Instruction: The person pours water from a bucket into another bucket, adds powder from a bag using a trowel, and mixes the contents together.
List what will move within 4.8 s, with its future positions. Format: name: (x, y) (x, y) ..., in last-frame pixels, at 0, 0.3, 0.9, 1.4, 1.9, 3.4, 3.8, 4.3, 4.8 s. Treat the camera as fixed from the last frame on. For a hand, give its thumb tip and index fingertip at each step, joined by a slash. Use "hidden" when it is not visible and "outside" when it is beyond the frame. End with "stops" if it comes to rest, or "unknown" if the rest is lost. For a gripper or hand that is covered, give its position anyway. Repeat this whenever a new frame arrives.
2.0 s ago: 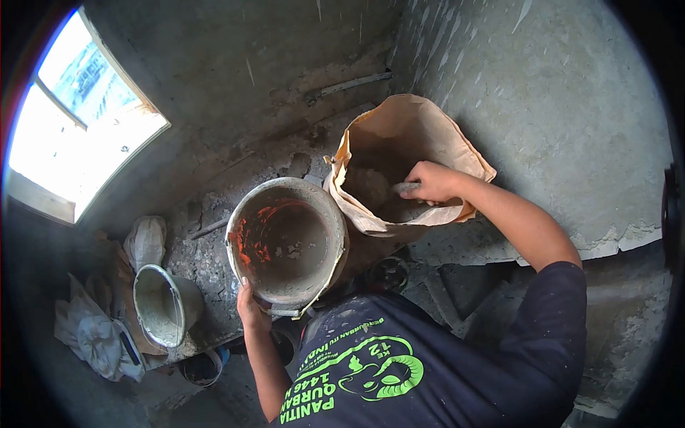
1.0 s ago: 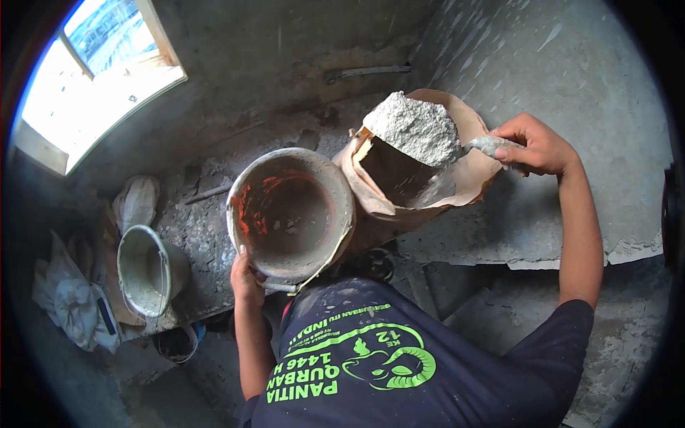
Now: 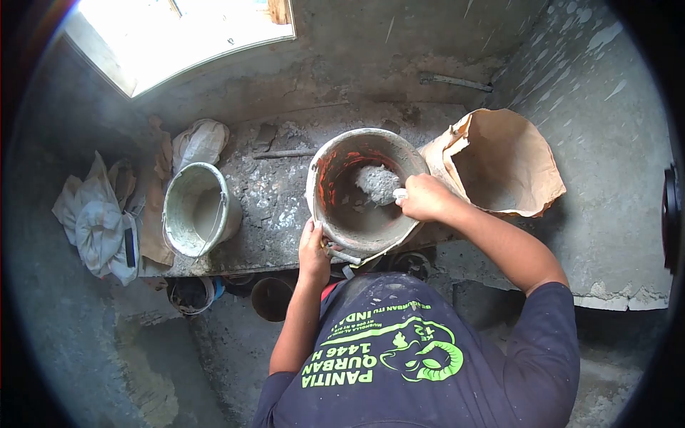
wooden-handled trowel: (390, 189) (384, 189) (393, 188) (546, 160) (494, 177) (475, 190) (485, 180) (528, 163) (519, 151)
right hand: (402, 202)/(414, 199) (402, 213)/(409, 203) (418, 211)/(420, 205) (581, 190)/(584, 169) (505, 194)/(507, 188) (477, 194)/(484, 198) (501, 190)/(508, 199) (554, 182)/(561, 195) (564, 172)/(564, 187)

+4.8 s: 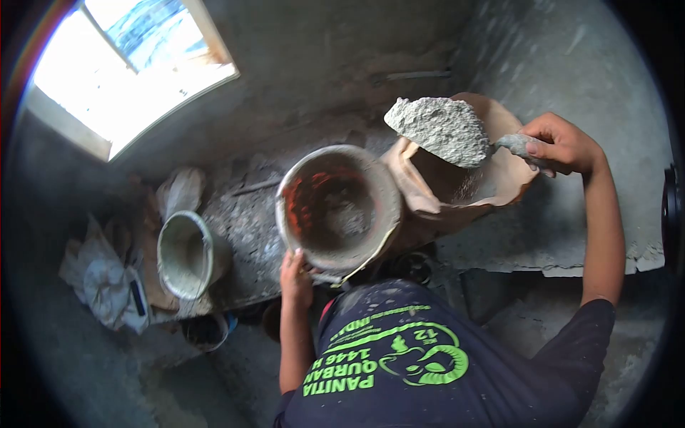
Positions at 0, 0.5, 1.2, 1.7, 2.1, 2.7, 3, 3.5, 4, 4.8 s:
cement-coated orange bucket: (339, 211) (336, 215) (337, 213) (327, 219) (324, 222) (327, 223) (327, 226) (325, 228) (316, 223) (321, 221)
wooden-handled trowel: (471, 139) (355, 207) (351, 197) (348, 217) (341, 205) (341, 195) (358, 223) (354, 240) (335, 196) (320, 224)
left hand: (299, 251)/(303, 243) (304, 267)/(307, 249) (292, 246)/(294, 241) (273, 216)/(276, 215) (274, 215)/(271, 225) (280, 218)/(274, 230) (281, 221)/(275, 232) (281, 221)/(275, 232) (272, 200)/(262, 208) (276, 200)/(268, 204)
right hand: (526, 150)/(531, 166) (379, 217)/(396, 227) (375, 209)/(375, 200) (379, 239)/(377, 230) (376, 230)/(375, 218) (365, 220)/(368, 215) (378, 229)/(383, 221) (367, 253)/(377, 246) (359, 217)/(361, 209) (348, 236)/(348, 233)

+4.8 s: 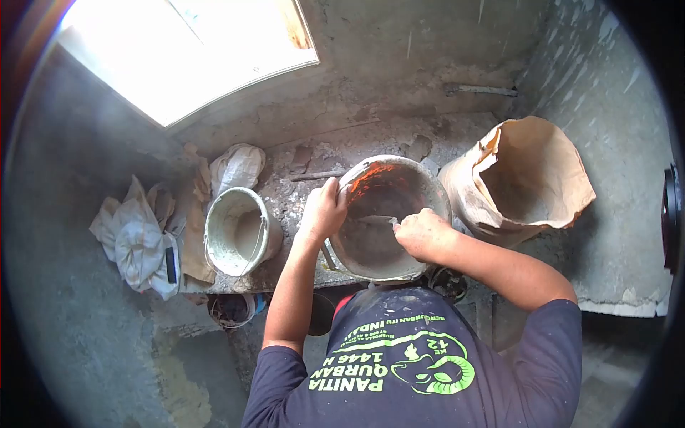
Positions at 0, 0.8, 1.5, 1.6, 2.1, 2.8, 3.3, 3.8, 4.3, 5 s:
cement-coated orange bucket: (387, 218) (394, 221) (395, 223) (393, 224) (394, 226) (396, 232) (397, 231) (400, 232) (390, 230) (373, 220)
wooden-handled trowel: (386, 221) (420, 191) (410, 222) (412, 216) (421, 222) (403, 261) (398, 250) (413, 228) (400, 234) (413, 224)
left hand: (347, 190)/(337, 194) (353, 192)/(342, 195) (349, 194)/(339, 198) (349, 196)/(339, 199) (356, 202)/(346, 205) (357, 208)/(345, 212) (359, 204)/(349, 207) (366, 207)/(355, 211) (348, 207)/(337, 214) (293, 219)/(288, 214)
right hand: (412, 237)/(412, 235) (438, 224)/(439, 214) (429, 241)/(434, 236) (434, 237)/(439, 232) (444, 247)/(444, 236) (412, 272)/(413, 275) (422, 249)/(407, 257) (422, 238)/(428, 249) (419, 256)/(426, 251) (429, 235)/(426, 222)

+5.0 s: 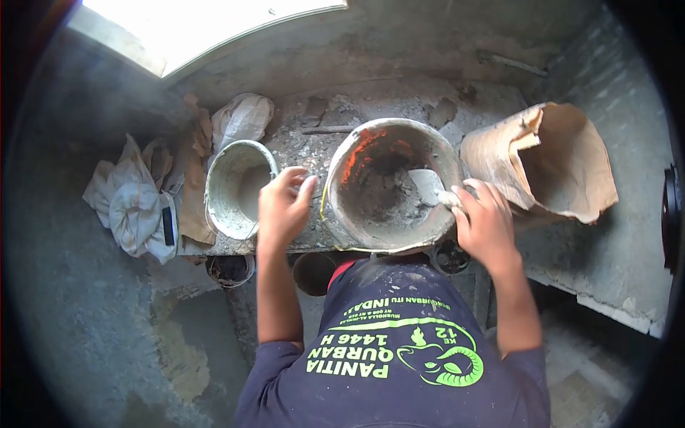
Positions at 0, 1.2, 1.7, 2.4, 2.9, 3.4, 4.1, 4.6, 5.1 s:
cement-coated orange bucket: (393, 186) (393, 186) (393, 186) (393, 186) (393, 186) (393, 186) (393, 186) (393, 184) (413, 198)
small pale green bucket: (242, 189) (242, 202) (279, 198) (311, 182) (321, 180) (265, 185) (245, 178) stops
left hand: (311, 179)/(305, 172) (222, 146)/(205, 163) (302, 122)/(270, 126) (346, 104)/(312, 98) (341, 93)/(308, 95) (225, 133)/(206, 156) (208, 162)/(205, 175) (351, 131)/(342, 144) (388, 140)/(370, 154)
right hand: (463, 209)/(461, 194) (275, 242)/(267, 266) (315, 265)/(281, 295) (352, 259)/(309, 292) (364, 253)/(332, 312) (294, 258)/(296, 267) (277, 253)/(274, 229) (449, 209)/(467, 191) (482, 230)/(484, 212)

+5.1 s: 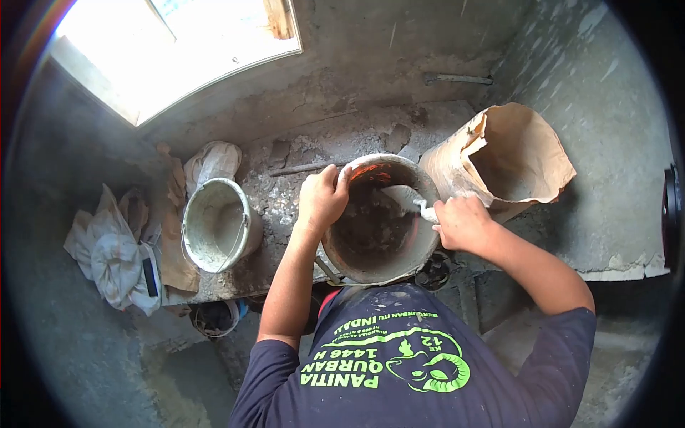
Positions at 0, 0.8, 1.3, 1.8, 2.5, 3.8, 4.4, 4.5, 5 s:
cement-coated orange bucket: (380, 219) (383, 222) (385, 227) (387, 226) (389, 229) (395, 233) (392, 233) (391, 233) (390, 227)
wooden-handled trowel: (414, 204) (401, 219) (393, 211) (416, 214) (406, 253) (408, 218) (400, 198) (408, 191) (399, 210)
left hand: (348, 170)/(334, 185) (352, 173)/(336, 186) (363, 180)/(346, 192) (356, 177)/(342, 189) (367, 182)/(352, 194) (369, 189)/(354, 202) (370, 190)/(353, 201) (368, 190)/(352, 202) (361, 186)/(349, 198)
right hand: (448, 234)/(447, 218) (429, 246)/(431, 236) (421, 239)/(423, 228) (432, 226)/(443, 221) (416, 256)/(430, 266) (432, 236)/(439, 229) (433, 231)/(435, 223) (434, 224)/(432, 213) (418, 240)/(417, 227)

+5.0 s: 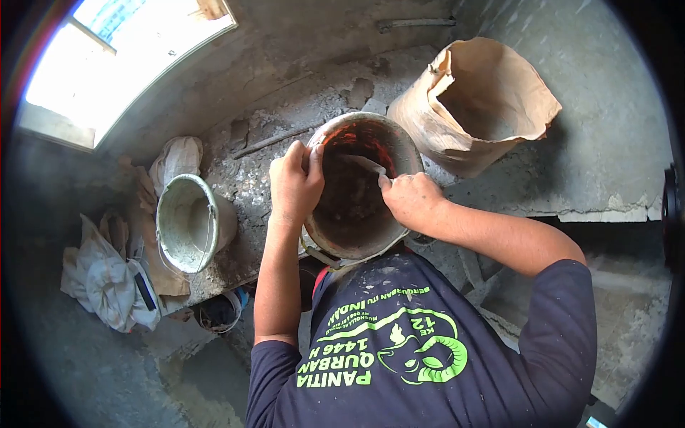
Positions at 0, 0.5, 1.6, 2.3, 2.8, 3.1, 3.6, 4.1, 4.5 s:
cement-coated orange bucket: (362, 187) (372, 190) (387, 199) (380, 195) (375, 196) (375, 198) (372, 195) (374, 187) (359, 187)
wooden-handled trowel: (371, 167) (358, 190) (409, 203) (405, 215) (409, 200) (397, 207) (406, 160) (398, 203) (374, 178)
left hand: (319, 149)/(308, 165) (330, 149)/(314, 164) (371, 150)/(352, 162) (353, 156)/(333, 171) (349, 158)/(331, 173) (356, 159)/(336, 172) (346, 158)/(327, 173) (345, 145)/(327, 160) (312, 150)/(297, 168)
right hand: (395, 197)/(392, 183) (378, 226)/(374, 210) (431, 220)/(425, 208) (434, 250)/(421, 230) (438, 234)/(443, 218) (420, 231)/(430, 225) (427, 192)/(438, 183) (425, 230)/(427, 223) (407, 196)/(408, 189)

